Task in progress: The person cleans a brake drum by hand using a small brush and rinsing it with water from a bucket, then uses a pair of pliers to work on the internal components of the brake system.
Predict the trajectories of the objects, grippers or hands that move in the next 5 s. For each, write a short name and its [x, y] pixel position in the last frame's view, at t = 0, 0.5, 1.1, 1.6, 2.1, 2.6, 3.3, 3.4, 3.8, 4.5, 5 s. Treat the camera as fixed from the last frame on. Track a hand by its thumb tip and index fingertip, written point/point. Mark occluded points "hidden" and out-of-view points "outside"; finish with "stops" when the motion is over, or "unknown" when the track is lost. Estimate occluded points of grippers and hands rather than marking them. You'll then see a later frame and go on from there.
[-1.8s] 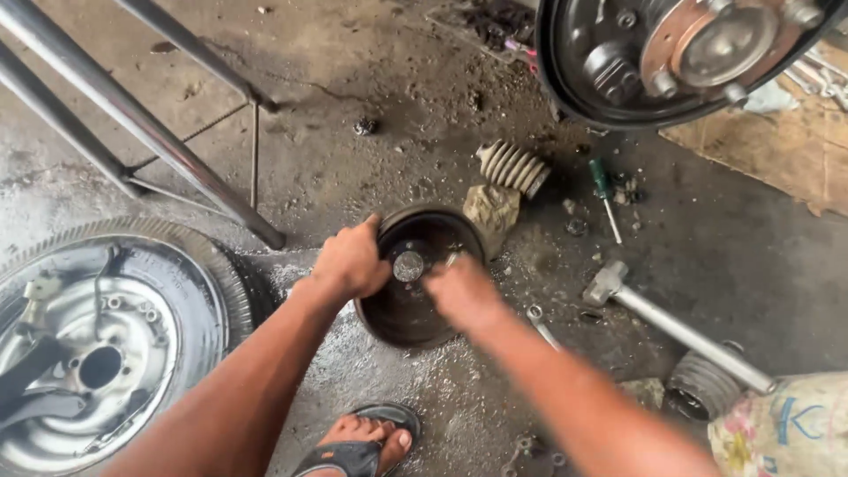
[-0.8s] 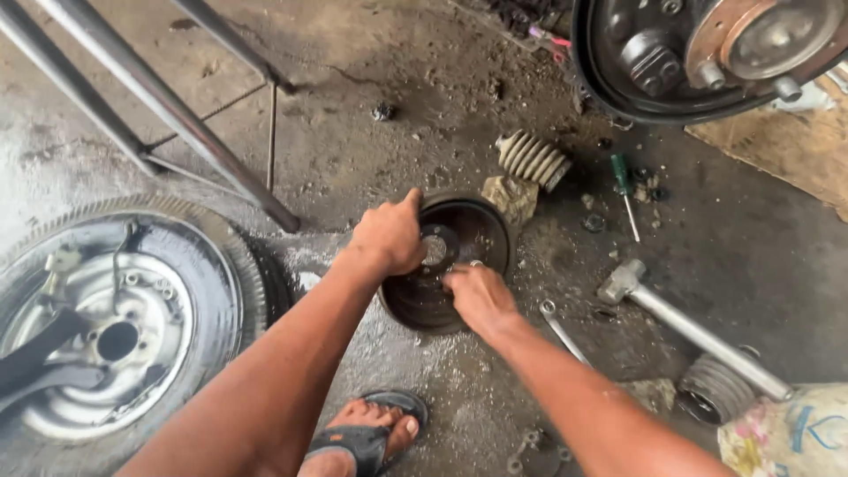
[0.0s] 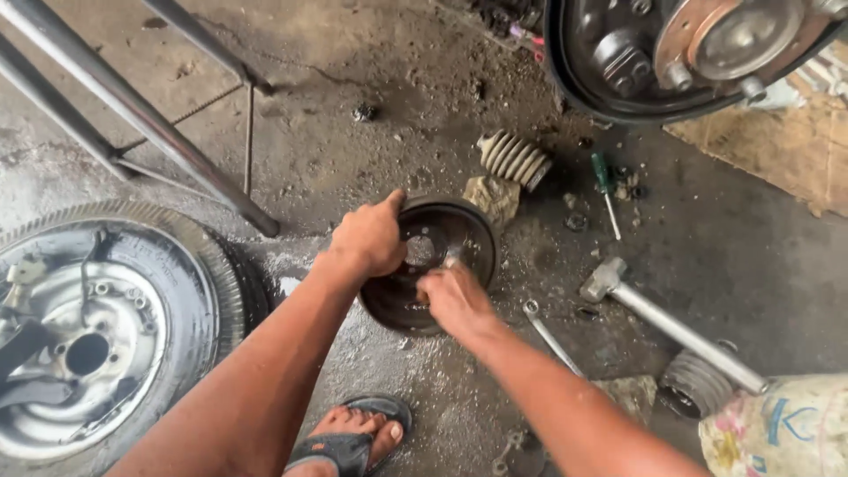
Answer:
dark metal brake drum: [428, 266] [433, 265] [427, 265] [433, 267] [432, 269] [436, 271] [440, 267] [445, 271] [441, 274] [443, 261] [423, 263]
left hand: [395, 247]/[398, 190] [400, 240]/[405, 191] [395, 243]/[393, 201] [404, 242]/[401, 202] [401, 247]/[394, 207] [410, 250]/[407, 205] [422, 246]/[421, 209] [424, 247]/[429, 207] [425, 248]/[429, 206] [416, 249]/[410, 195] [372, 288]/[366, 263]
right hand: [434, 293]/[422, 292] [450, 271]/[443, 269] [391, 332]/[384, 291] [403, 341]/[399, 304] [400, 354]/[399, 307] [401, 357]/[390, 302] [451, 372]/[449, 321] [412, 369]/[409, 305] [406, 354]/[403, 297] [410, 365]/[406, 295] [427, 334]/[408, 301]

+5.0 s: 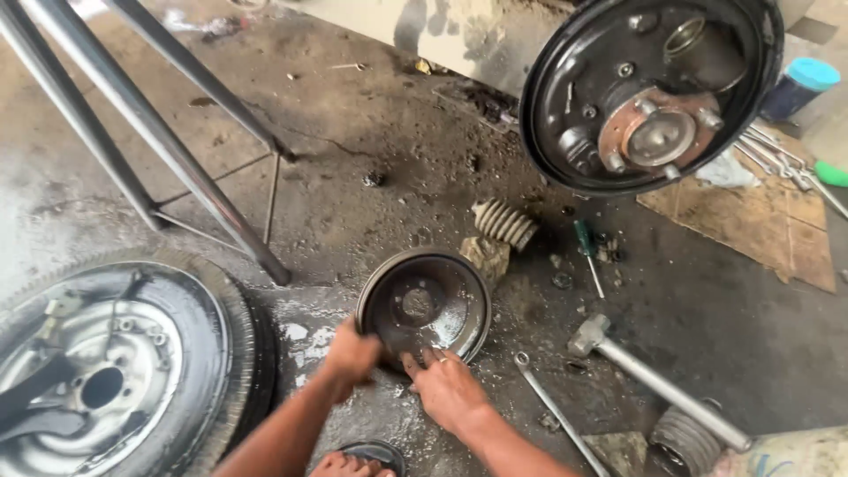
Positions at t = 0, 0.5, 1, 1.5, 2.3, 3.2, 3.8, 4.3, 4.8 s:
dark metal brake drum: [424, 311] [436, 321] [423, 318] [430, 312] [422, 314] [423, 318] [427, 309] [455, 328] [473, 336]
left hand: [377, 333]/[372, 310] [403, 294]/[401, 279] [381, 294]/[389, 262] [391, 281]/[396, 258] [389, 294]/[393, 265] [388, 293]/[396, 260] [392, 286]/[398, 255] [435, 304]/[446, 280] [457, 321]/[486, 300]
right hand: [427, 379]/[409, 347] [435, 405]/[417, 353] [460, 387]/[436, 329] [461, 364]/[426, 311] [443, 388]/[428, 322] [463, 382]/[435, 321] [440, 411]/[437, 372] [478, 379]/[454, 368] [464, 368]/[446, 353]

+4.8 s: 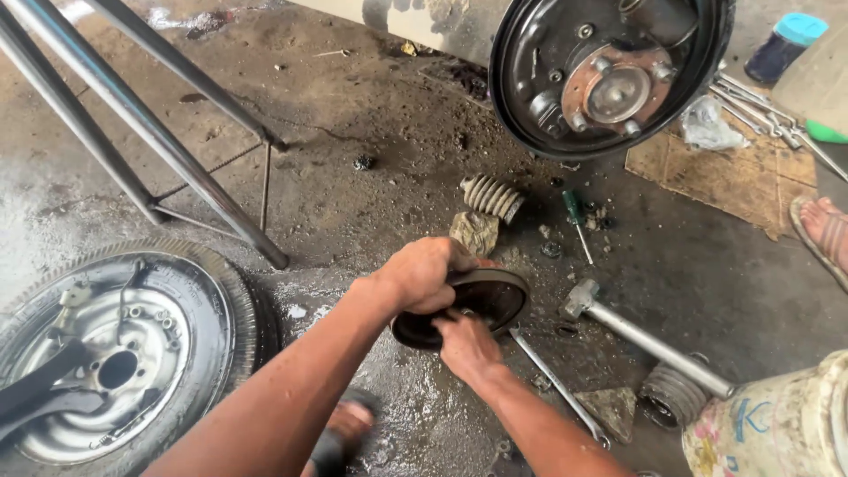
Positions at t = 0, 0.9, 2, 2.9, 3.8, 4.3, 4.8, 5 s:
dark metal brake drum: [460, 306] [446, 294] [443, 297] [440, 294] [432, 290] [435, 296] [438, 305] [437, 303]
left hand: [441, 291]/[469, 269] [432, 277]/[448, 251] [425, 276]/[443, 249] [420, 268]/[438, 240] [417, 264]/[433, 238] [409, 265]/[420, 242] [406, 272]/[408, 246] [404, 268]/[400, 245]
right hand: [454, 338]/[437, 325] [445, 358]/[436, 328] [401, 379]/[410, 323] [431, 355]/[422, 337] [419, 340]/[415, 335] [428, 348]/[423, 339] [453, 348]/[447, 336] [413, 345]/[410, 340]

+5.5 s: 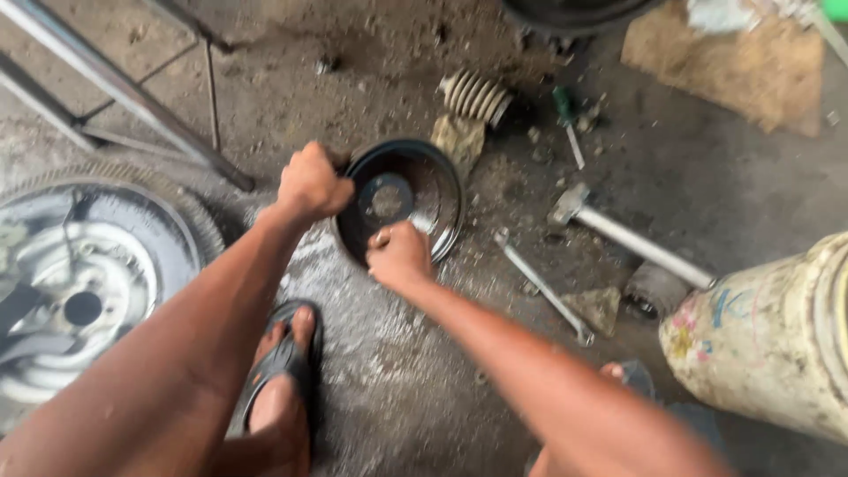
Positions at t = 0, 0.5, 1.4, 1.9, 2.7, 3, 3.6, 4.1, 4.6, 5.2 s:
dark metal brake drum: [400, 205] [386, 209] [395, 178] [400, 177] [396, 177] [399, 178] [397, 176] [387, 175] [387, 177] [395, 174]
small dark scrubbing piece: [380, 241] [412, 224] hidden hidden hidden hidden hidden hidden [399, 208] [406, 219]
left hand: [342, 185]/[337, 161] [377, 166]/[340, 148] [355, 153]/[340, 137] [357, 162]/[371, 121] [354, 172]/[369, 126] [357, 169]/[374, 121] [353, 171]/[372, 121] [348, 165]/[353, 120] [345, 169]/[351, 130] [353, 158]/[364, 119]
right hand: [377, 252]/[372, 246] [436, 242]/[432, 236] [454, 213]/[442, 205] [384, 237]/[373, 227] [433, 224]/[426, 219] [405, 232]/[399, 208] [445, 211]/[435, 183] [418, 213]/[403, 191] [413, 221]/[398, 210] [418, 235]/[402, 218]

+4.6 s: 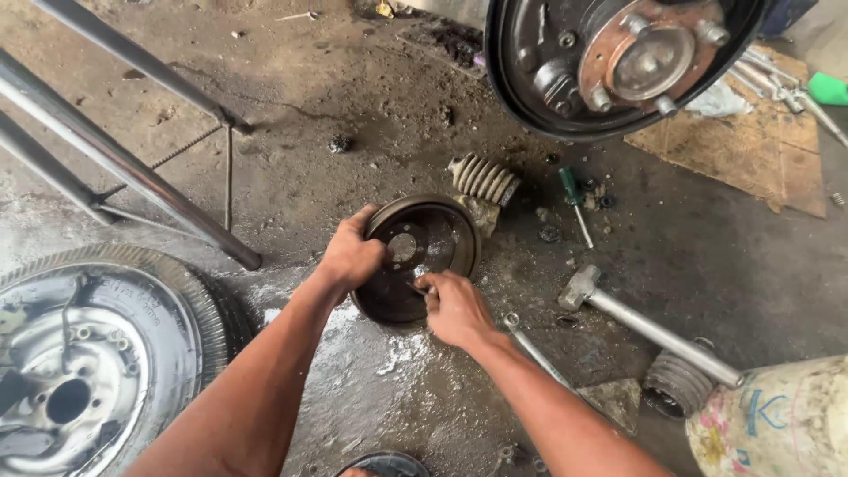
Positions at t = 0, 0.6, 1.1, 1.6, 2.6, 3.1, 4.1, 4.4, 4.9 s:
small dark scrubbing piece: [424, 288] [431, 298] [436, 307] [438, 307] [454, 310] [447, 309] [466, 291] [463, 293] [451, 298]
left hand: [375, 253]/[380, 213] [384, 243]/[394, 203] [379, 250]/[386, 207] [383, 247]/[389, 204] [387, 252]/[391, 209] [392, 247]/[390, 206] [431, 222]/[423, 189] [414, 217]/[401, 197] [394, 257]/[408, 211]
right hand: [438, 302]/[422, 289] [445, 318]/[427, 298] [431, 323]/[433, 302] [425, 310]/[426, 310] [445, 313]/[447, 311] [439, 308]/[446, 307] [457, 288]/[463, 290] [448, 295]/[459, 294] [452, 303]/[448, 296]

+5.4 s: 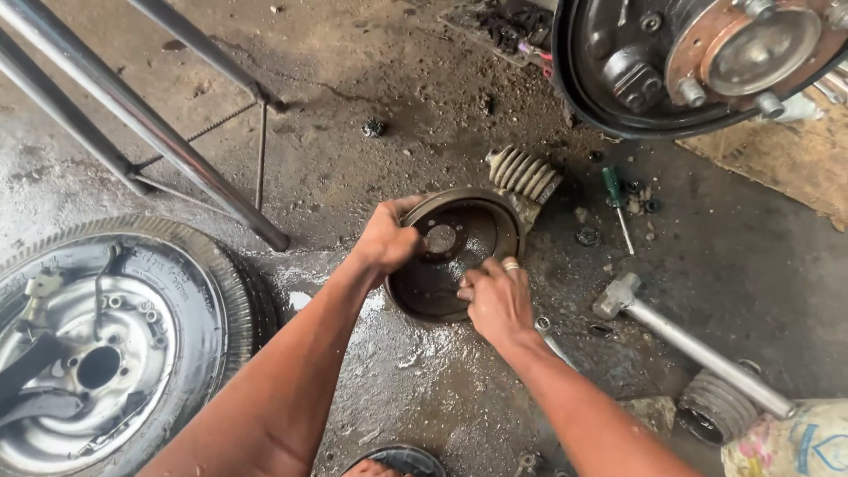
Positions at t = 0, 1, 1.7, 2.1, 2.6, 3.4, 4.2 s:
dark metal brake drum: [453, 254] [452, 244] [441, 248] [438, 258] [435, 262] [435, 260] [430, 258]
small dark scrubbing piece: [465, 286] [455, 298] [451, 298] [463, 291] [479, 283] [468, 276] [478, 275]
left hand: [425, 242]/[442, 202] [412, 237]/[425, 201] [403, 245]/[413, 204] [402, 258]/[408, 217] [397, 264]/[389, 225] [392, 259]/[395, 219] [437, 217]/[413, 187]
right hand: [466, 291]/[470, 286] [449, 298]/[452, 294] [461, 301]/[457, 294] [476, 302]/[469, 295] [482, 290]/[485, 285] [475, 271]/[468, 271] [474, 283]/[474, 275]

